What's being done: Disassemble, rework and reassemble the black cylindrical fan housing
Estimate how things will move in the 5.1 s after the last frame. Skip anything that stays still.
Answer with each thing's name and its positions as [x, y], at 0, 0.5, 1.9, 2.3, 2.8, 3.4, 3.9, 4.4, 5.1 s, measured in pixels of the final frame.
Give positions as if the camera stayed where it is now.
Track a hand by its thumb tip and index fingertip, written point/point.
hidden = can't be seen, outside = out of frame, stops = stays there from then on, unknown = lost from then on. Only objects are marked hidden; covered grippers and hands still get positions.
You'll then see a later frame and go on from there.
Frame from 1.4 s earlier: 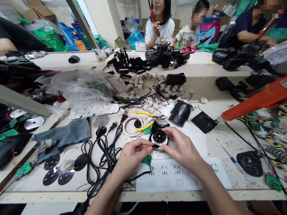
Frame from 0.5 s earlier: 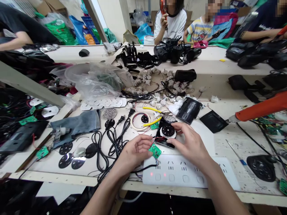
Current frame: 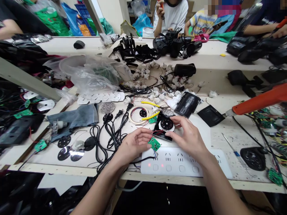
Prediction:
small green circuit board with wires: [155, 144] [156, 145] [155, 149] [154, 148] [148, 146] [148, 145] [147, 143] [150, 146] [151, 146]
left hand: [154, 147]/[152, 134] [155, 148]/[153, 133] [156, 139]/[159, 146] [156, 140]/[160, 146] [156, 140]/[159, 145] [157, 141]/[157, 144] [157, 140]/[157, 144] [158, 139]/[156, 142] [160, 140]/[155, 142]
right hand: [168, 130]/[170, 120] [169, 129]/[171, 120] [165, 134]/[169, 121] [166, 137]/[169, 121] stops

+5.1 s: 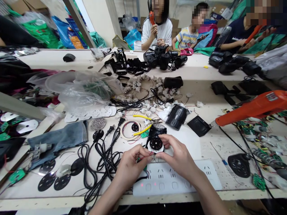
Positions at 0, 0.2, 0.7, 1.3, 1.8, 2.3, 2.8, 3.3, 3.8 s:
small green circuit board with wires: [143, 165] [143, 166] [146, 161] [149, 163] [148, 160] [149, 159] [148, 168] [150, 175] hidden
left hand: [152, 157]/[148, 160] [152, 157]/[149, 160] [151, 155]/[147, 146] [155, 153]/[151, 144] [143, 158]/[139, 147] [149, 162]/[146, 146] [147, 169]/[147, 149] [150, 176]/[151, 162] [159, 177]/[156, 171]
right hand: [158, 153]/[159, 138] [158, 153]/[159, 138] [161, 148]/[164, 133] [161, 148]/[163, 135] [163, 146]/[164, 134] [162, 142]/[164, 131] [162, 143]/[162, 132] [161, 148]/[159, 135] [163, 152]/[161, 139]

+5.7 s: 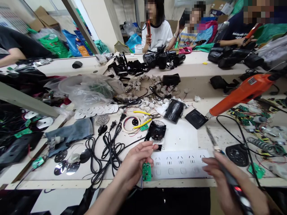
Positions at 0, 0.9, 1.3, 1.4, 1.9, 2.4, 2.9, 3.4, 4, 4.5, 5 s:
small green circuit board with wires: [147, 172] [142, 176] [143, 174] [143, 174] [143, 173] [143, 173] [141, 175] [141, 177] [143, 175] [144, 177] [133, 164]
grey and black soldering iron: [231, 179] [197, 175] [192, 169] [191, 168] [190, 168] [188, 168] [204, 179] [189, 169] [188, 170] [188, 170] [213, 169]
left hand: [155, 151]/[153, 144] [154, 151]/[151, 149] [155, 153]/[151, 149] [155, 153]/[152, 149] [155, 153]/[152, 149] [156, 153]/[152, 149] [152, 156]/[149, 149] [153, 157]/[151, 151] [154, 156]/[153, 157] [156, 160]/[154, 160] [140, 149]/[138, 148]
right hand: [204, 165]/[206, 152] [181, 167]/[184, 167] [176, 162]/[178, 162] [175, 161]/[177, 162] [174, 161]/[177, 161] [174, 161]/[176, 162] [186, 169]/[189, 168] [173, 161]/[176, 163] [174, 163]/[175, 164] [174, 164]/[175, 164] [198, 163]/[201, 156]

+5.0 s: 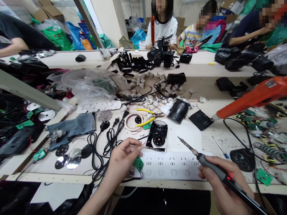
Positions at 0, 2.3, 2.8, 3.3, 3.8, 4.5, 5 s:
black fan housing half with round disc: [158, 134] [158, 134] [162, 138] [159, 137] [159, 135] [166, 130] [168, 132]
small green circuit board with wires: [139, 164] [141, 174] stops
small green circuit board with wires: [147, 125] [149, 134] [156, 143] hidden hidden [144, 153] [149, 158]
grey and black soldering iron: [220, 173] [214, 162] [188, 148] [176, 150] [169, 151] [170, 147] [184, 152]
left hand: [144, 148]/[141, 147] [149, 123]/[144, 122] [159, 131]/[160, 126] [158, 133]/[153, 142] [149, 139]/[145, 144] [155, 139]/[153, 140] [157, 145]/[157, 146]
right hand: [204, 166]/[207, 159] [200, 151]/[197, 142] [169, 124]/[168, 117] [163, 132]/[156, 129] [158, 157]/[157, 135] [163, 143]/[162, 131] [172, 147]/[174, 136]

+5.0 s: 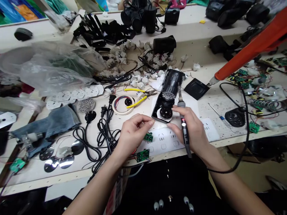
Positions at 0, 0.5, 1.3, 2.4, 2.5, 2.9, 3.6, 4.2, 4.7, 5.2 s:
black fan housing half with round disc: [164, 107] [163, 107] [156, 104] [154, 108] [154, 108] [155, 110] [160, 110] stops
small green circuit board with wires: [148, 137] [151, 136] [151, 137] [146, 131] [147, 131] [151, 128] [151, 129] [156, 146] [161, 142] [158, 143]
grey and black soldering iron: [183, 122] [171, 121] [168, 113] [160, 118] [158, 119] [161, 119] [170, 120] [171, 120] [174, 120] [175, 119]
left hand: [155, 122]/[154, 123] [153, 119]/[154, 121] [154, 123]/[156, 126] [148, 118]/[146, 121] [149, 119]/[145, 122] [149, 119]/[148, 123] [150, 123]/[147, 127] [157, 126]/[154, 129] [158, 125]/[160, 130] [156, 126]/[157, 128]
right hand: [170, 121]/[171, 109] [165, 118]/[159, 107] [161, 113]/[155, 99] [153, 116]/[147, 104] [154, 116]/[145, 106] [155, 120]/[148, 107] [162, 120]/[155, 108] [166, 121]/[156, 109] [169, 122]/[158, 109] [165, 121]/[161, 105]

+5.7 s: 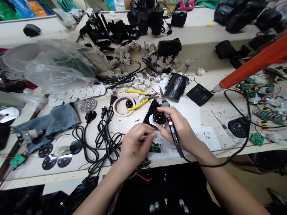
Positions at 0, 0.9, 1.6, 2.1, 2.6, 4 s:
grey and black soldering iron: [171, 125] [171, 128] [169, 129] [189, 136] hidden [211, 162]
left hand: [153, 133]/[154, 136] [156, 128]/[151, 131] [154, 126]/[149, 129] [154, 125]/[148, 129] [156, 126]/[151, 129] [155, 127]/[151, 129]
right hand: [162, 125]/[157, 110] [162, 127]/[158, 112] [161, 127]/[157, 113] [173, 130]/[171, 114] unknown

